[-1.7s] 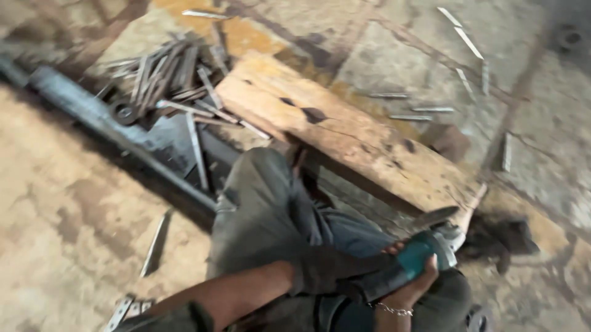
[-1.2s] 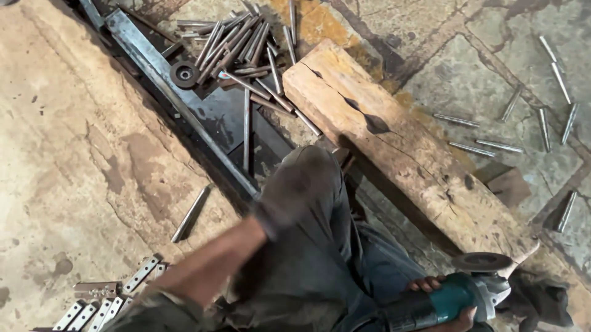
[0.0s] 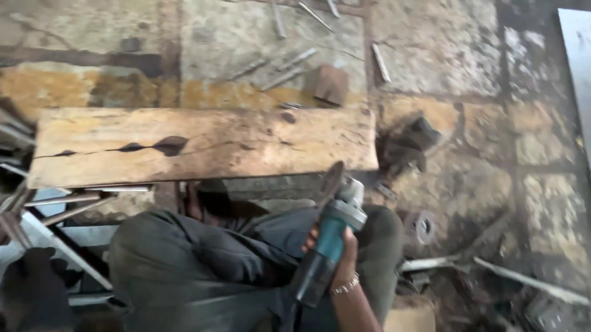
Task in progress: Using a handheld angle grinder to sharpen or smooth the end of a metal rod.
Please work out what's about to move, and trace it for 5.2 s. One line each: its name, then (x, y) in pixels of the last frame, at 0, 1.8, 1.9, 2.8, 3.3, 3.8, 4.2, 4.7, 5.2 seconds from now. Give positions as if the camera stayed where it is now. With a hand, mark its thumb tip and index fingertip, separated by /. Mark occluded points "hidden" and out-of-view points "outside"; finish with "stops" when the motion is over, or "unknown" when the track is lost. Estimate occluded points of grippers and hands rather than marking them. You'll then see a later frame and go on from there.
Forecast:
teal angle grinder: (331, 238) hidden (336, 230) (331, 206) (320, 201) (317, 200) (317, 202) (317, 198) (324, 202)
short steel rod: hidden hidden (271, 190) (285, 198) stops

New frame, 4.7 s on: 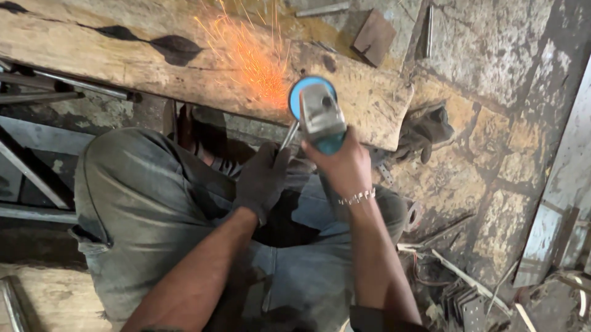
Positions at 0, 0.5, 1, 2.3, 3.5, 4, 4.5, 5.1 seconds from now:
teal angle grinder: (328, 143) (338, 151) (330, 147) (330, 150) (350, 145) (334, 148) (330, 141) (334, 136)
right hand: (305, 146)/(342, 138) (314, 151)/(348, 138) (307, 152)/(343, 137) (306, 154)/(343, 140) (326, 142)/(362, 137) (312, 149)/(343, 134) (307, 141)/(343, 131) (310, 135)/(346, 130)

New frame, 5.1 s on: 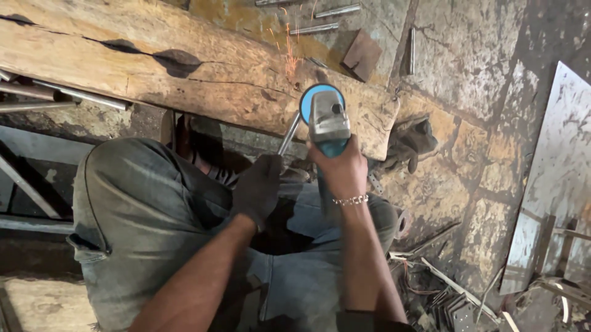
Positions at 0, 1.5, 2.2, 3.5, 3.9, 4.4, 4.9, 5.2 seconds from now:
teal angle grinder: (331, 148) (327, 146) (350, 156) (328, 161) (328, 159) (350, 159) (339, 152) (335, 161)
right hand: (308, 146)/(342, 142) (305, 150)/(339, 143) (327, 153)/(358, 146) (305, 164)/(341, 154) (305, 162)/(340, 153) (328, 157)/(357, 152) (317, 151)/(350, 148) (312, 163)/(342, 150)

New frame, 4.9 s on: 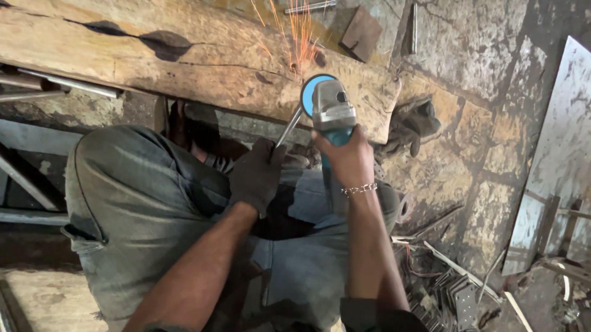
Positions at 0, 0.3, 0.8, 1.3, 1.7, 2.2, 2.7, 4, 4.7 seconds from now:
teal angle grinder: (337, 136) (333, 146) (331, 134) (333, 126) (338, 144) (331, 144) (325, 149) (332, 150) (356, 151)
right hand: (314, 135)/(349, 133) (310, 147)/(341, 134) (308, 134)/(344, 130) (311, 126)/(345, 124) (314, 145)/(347, 137) (308, 145)/(341, 133) (301, 150)/(335, 137) (308, 153)/(342, 143) (336, 146)/(351, 138)

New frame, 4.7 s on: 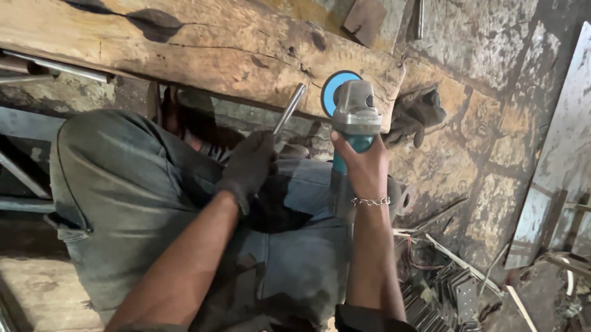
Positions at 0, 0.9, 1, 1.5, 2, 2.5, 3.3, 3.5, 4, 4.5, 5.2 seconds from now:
teal angle grinder: (356, 141) (328, 132) (332, 130) (334, 134) (330, 135) (337, 128) (328, 130) (335, 131) (339, 138) (339, 128) (327, 130)
short steel rod: (285, 116) (278, 123) (279, 120) (278, 124) (277, 128) (281, 121) (278, 118) (281, 113) (278, 112) (280, 116) (278, 124)
left hand: (271, 135)/(275, 150) (269, 130)/(274, 145) (269, 131)/(272, 144) (272, 132)/(265, 138) stops
right hand: (334, 135)/(350, 128) (303, 132)/(339, 122) (307, 128)/(343, 123) (309, 135)/(347, 127) (306, 136)/(342, 129) (311, 127)/(347, 121) (303, 128)/(338, 124) (312, 129)/(346, 119) (316, 134)/(346, 126) (314, 124)/(344, 118) (301, 132)/(339, 125)

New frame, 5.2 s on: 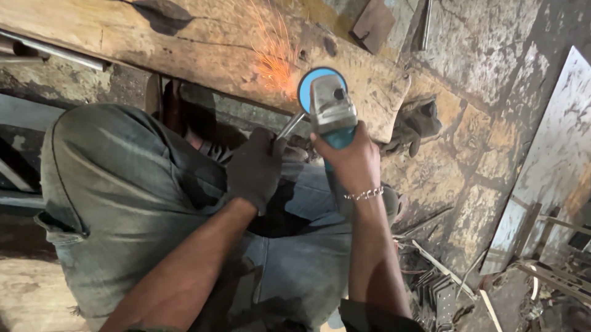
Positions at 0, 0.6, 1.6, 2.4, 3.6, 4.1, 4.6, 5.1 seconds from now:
teal angle grinder: (338, 136) (344, 124) (343, 139) (359, 150) (338, 140) (339, 136) (336, 127) (343, 139)
short steel rod: (289, 128) (291, 124) (288, 129) (298, 116) (290, 123) stops
right hand: (313, 138)/(349, 131) (319, 122)/(355, 122) (320, 138)/(354, 131) (343, 143)/(352, 139) (314, 138)/(343, 127) (316, 135)/(348, 127) (313, 126)/(348, 123) (320, 137)/(349, 125)

